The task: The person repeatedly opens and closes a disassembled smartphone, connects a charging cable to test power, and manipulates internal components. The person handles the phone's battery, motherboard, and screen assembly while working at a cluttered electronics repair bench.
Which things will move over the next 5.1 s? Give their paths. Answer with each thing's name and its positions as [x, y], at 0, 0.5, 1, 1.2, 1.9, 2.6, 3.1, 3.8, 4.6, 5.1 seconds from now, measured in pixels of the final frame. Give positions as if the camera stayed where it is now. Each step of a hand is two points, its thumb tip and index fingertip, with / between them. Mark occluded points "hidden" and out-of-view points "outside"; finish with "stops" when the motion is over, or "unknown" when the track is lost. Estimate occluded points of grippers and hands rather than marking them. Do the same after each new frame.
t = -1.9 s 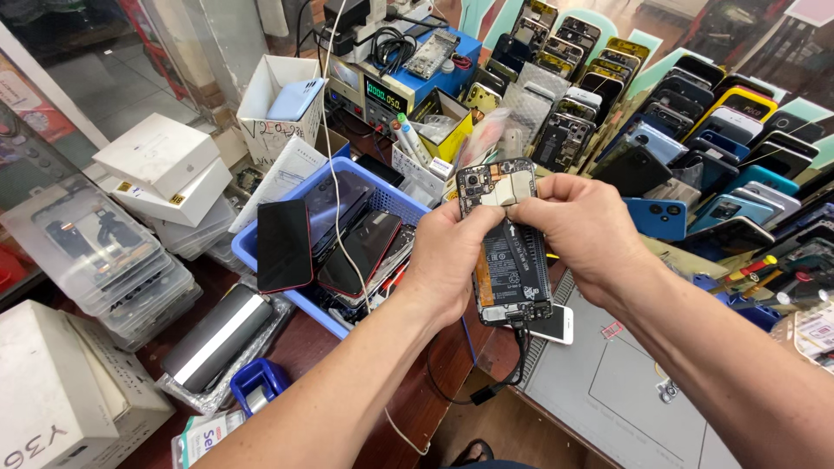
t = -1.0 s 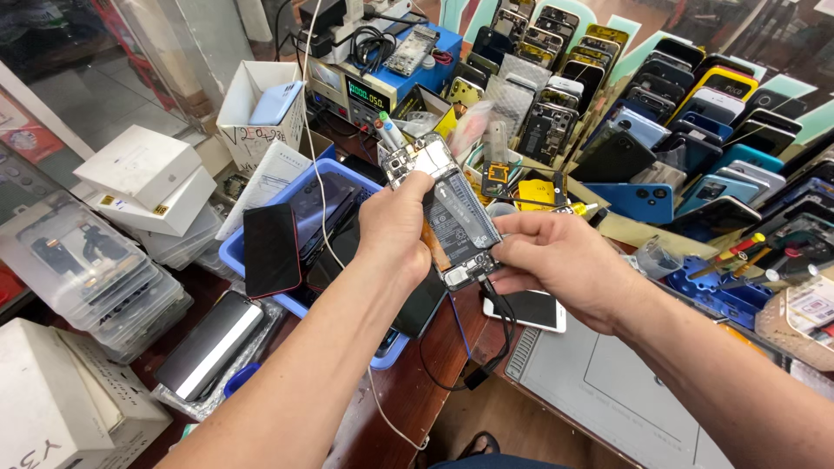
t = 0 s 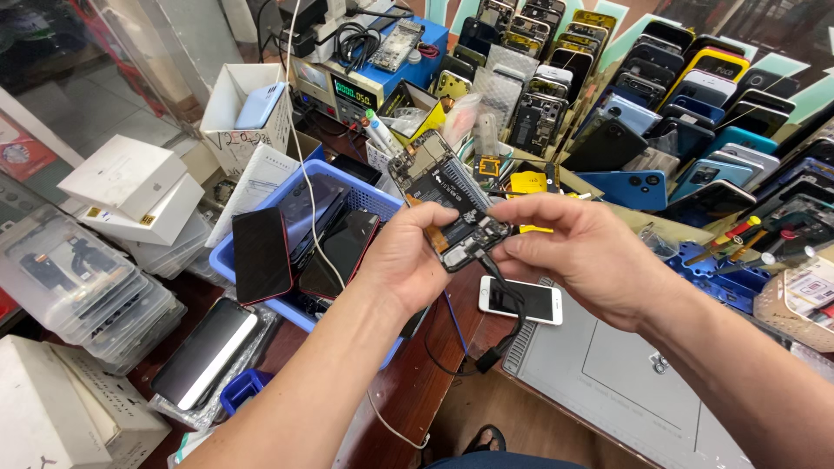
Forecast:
disassembled smartphone: [450, 201] [451, 202] [463, 204] [459, 204] [452, 194] [463, 198] [473, 194] [480, 190] [542, 188] [538, 179]
black charging cable: [498, 350] [488, 363] [468, 378] [478, 375] [493, 355] [472, 360] [464, 373] [463, 375] [510, 366] [501, 366]
left hand: [454, 209]/[465, 198] [448, 214]/[467, 197] [467, 222]/[468, 188] [469, 214]/[462, 186] [467, 208]/[454, 172] [494, 220]/[480, 183] [505, 244]/[486, 186] [513, 246]/[494, 196] [461, 172]/[496, 199] [477, 172]/[512, 202]
right hand: [512, 245]/[495, 218] [507, 237]/[496, 206] [515, 248]/[504, 213] [525, 242]/[517, 216] [511, 256]/[524, 198] [497, 258]/[509, 199] [534, 233]/[529, 237] [523, 250]/[533, 191] [600, 238]/[534, 224] [586, 239]/[528, 213]

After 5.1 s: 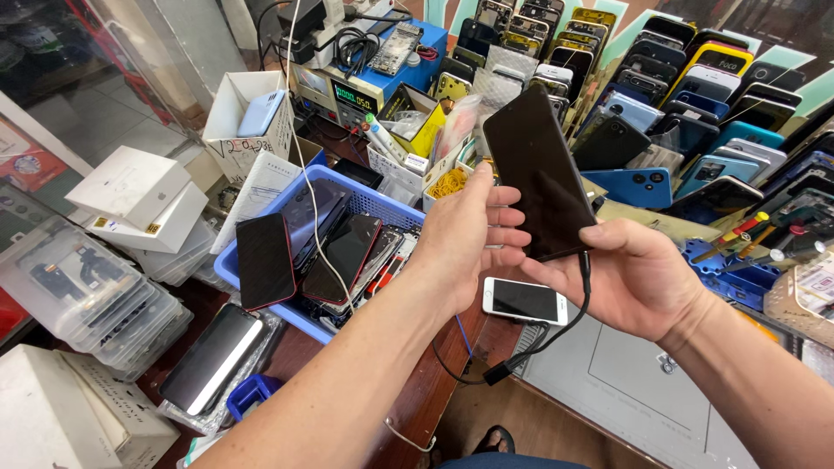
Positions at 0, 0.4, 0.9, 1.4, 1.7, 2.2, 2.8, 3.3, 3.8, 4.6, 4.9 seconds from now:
disassembled smartphone: [540, 175] [506, 179] [495, 179] [491, 172] [490, 175] [484, 179] [486, 175] [599, 219] outside outside outside
black charging cable: [509, 365] [503, 374] [506, 364] [512, 363] [510, 363] [517, 358] [562, 398] [562, 398] [562, 398] hidden hidden
left hand: [478, 168]/[515, 198] [533, 202]/[536, 207] [529, 208]/[518, 188] [532, 214]/[524, 192] [532, 219]/[524, 197] [525, 216]/[518, 196] [527, 214]/[520, 191] [631, 257]/[629, 228] outside outside outside
right hand: [588, 234]/[531, 209] [523, 260]/[543, 206] [549, 235]/[547, 203] [538, 243]/[552, 211] [538, 242]/[533, 218] [535, 248]/[532, 243] [589, 234]/[595, 224] [697, 271]/[689, 259] outside outside outside

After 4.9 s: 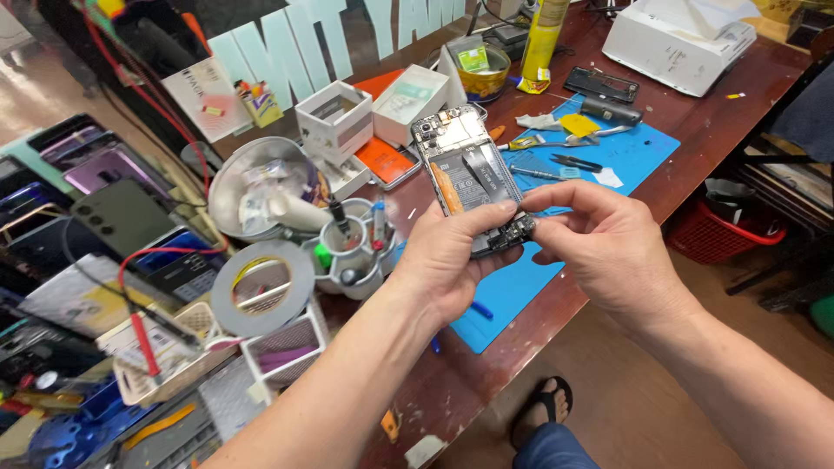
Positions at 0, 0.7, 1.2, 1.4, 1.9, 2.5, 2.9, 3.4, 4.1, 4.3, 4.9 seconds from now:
disassembled smartphone: [470, 181] [751, 38] outside outside outside outside outside outside outside outside outside
translucent plastic sheet: [704, 13] [704, 13] outside outside outside outside stops
left hand: [503, 205]/[495, 191] [760, 39]/[764, 42] outside outside outside outside outside outside stops
right hand: [535, 227]/[525, 208] [791, 64]/[776, 54] outside outside outside outside outside outside outside outside outside

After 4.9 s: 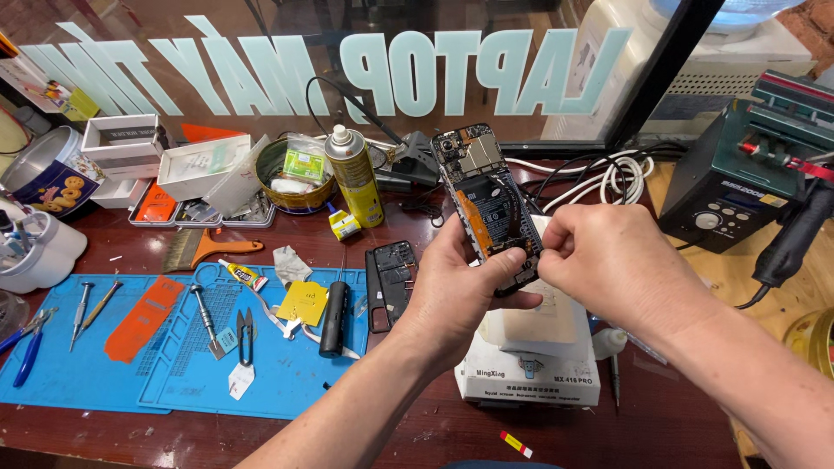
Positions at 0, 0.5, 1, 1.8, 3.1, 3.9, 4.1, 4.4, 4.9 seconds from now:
disassembled smartphone: [487, 208] [486, 203] [490, 204] [493, 202] [516, 223] [487, 230] [490, 238] [499, 237] [511, 240]
left hand: [523, 254]/[515, 218] [511, 239]/[508, 209] [498, 228]/[510, 209] [512, 240]/[520, 208] [518, 261]/[527, 237] [457, 184]/[529, 205] [448, 177]/[545, 197] [455, 172]/[557, 197] [460, 179]/[563, 204]
right hand: [541, 253]/[551, 245] [550, 230]/[549, 236] [558, 221]/[555, 228] [548, 243]/[537, 231] [556, 229]/[534, 226] [564, 200]/[550, 191] [575, 192]/[557, 185] [579, 185]/[559, 176] [586, 184]/[560, 180]

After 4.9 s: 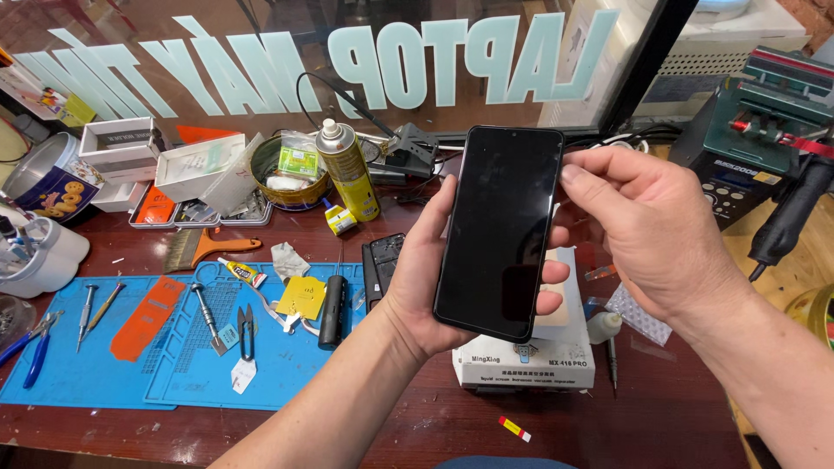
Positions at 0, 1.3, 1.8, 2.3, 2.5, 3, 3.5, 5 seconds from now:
disassembled smartphone: [499, 232] [506, 208] [483, 202] [458, 224] [463, 224] [482, 211] [476, 208] [483, 209]
left hand: [446, 173]/[549, 193] [475, 206]/[479, 198] [434, 171]/[482, 189] [407, 172]/[480, 195] [419, 171]/[490, 192] [527, 247]/[535, 220] [518, 237]/[528, 207] [485, 201]/[531, 216]
right hand: [572, 173]/[546, 170] [601, 187]/[536, 226] [534, 264]/[531, 215] [530, 282]/[519, 255] [529, 268]/[520, 251] [545, 237]/[541, 229] [553, 230]/[529, 219] [541, 250]/[532, 236]

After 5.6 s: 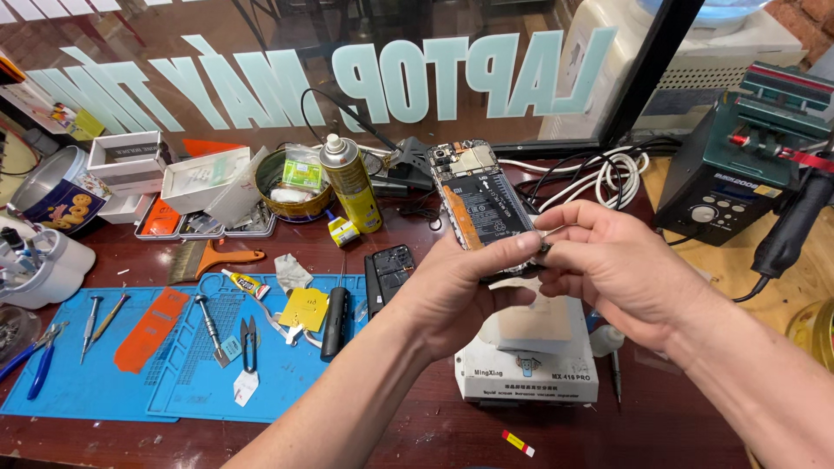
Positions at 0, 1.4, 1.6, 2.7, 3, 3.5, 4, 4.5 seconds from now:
disassembled smartphone: [485, 211] [487, 198] [490, 196] [489, 190] [491, 193] [467, 203] [311, 255] outside
left hand: [523, 235]/[523, 218] [513, 207]/[510, 220] [516, 208]/[513, 223] [519, 201]/[515, 217] [518, 200]/[519, 217] [490, 204]/[495, 219] [315, 258]/[335, 271] outside
right hand: [544, 251]/[535, 226] [533, 245]/[536, 246] [538, 248]/[537, 248] [543, 240]/[539, 235] [542, 248]/[538, 234] [526, 251]/[508, 238] [373, 290]/[366, 280] [11, 367]/[24, 348]

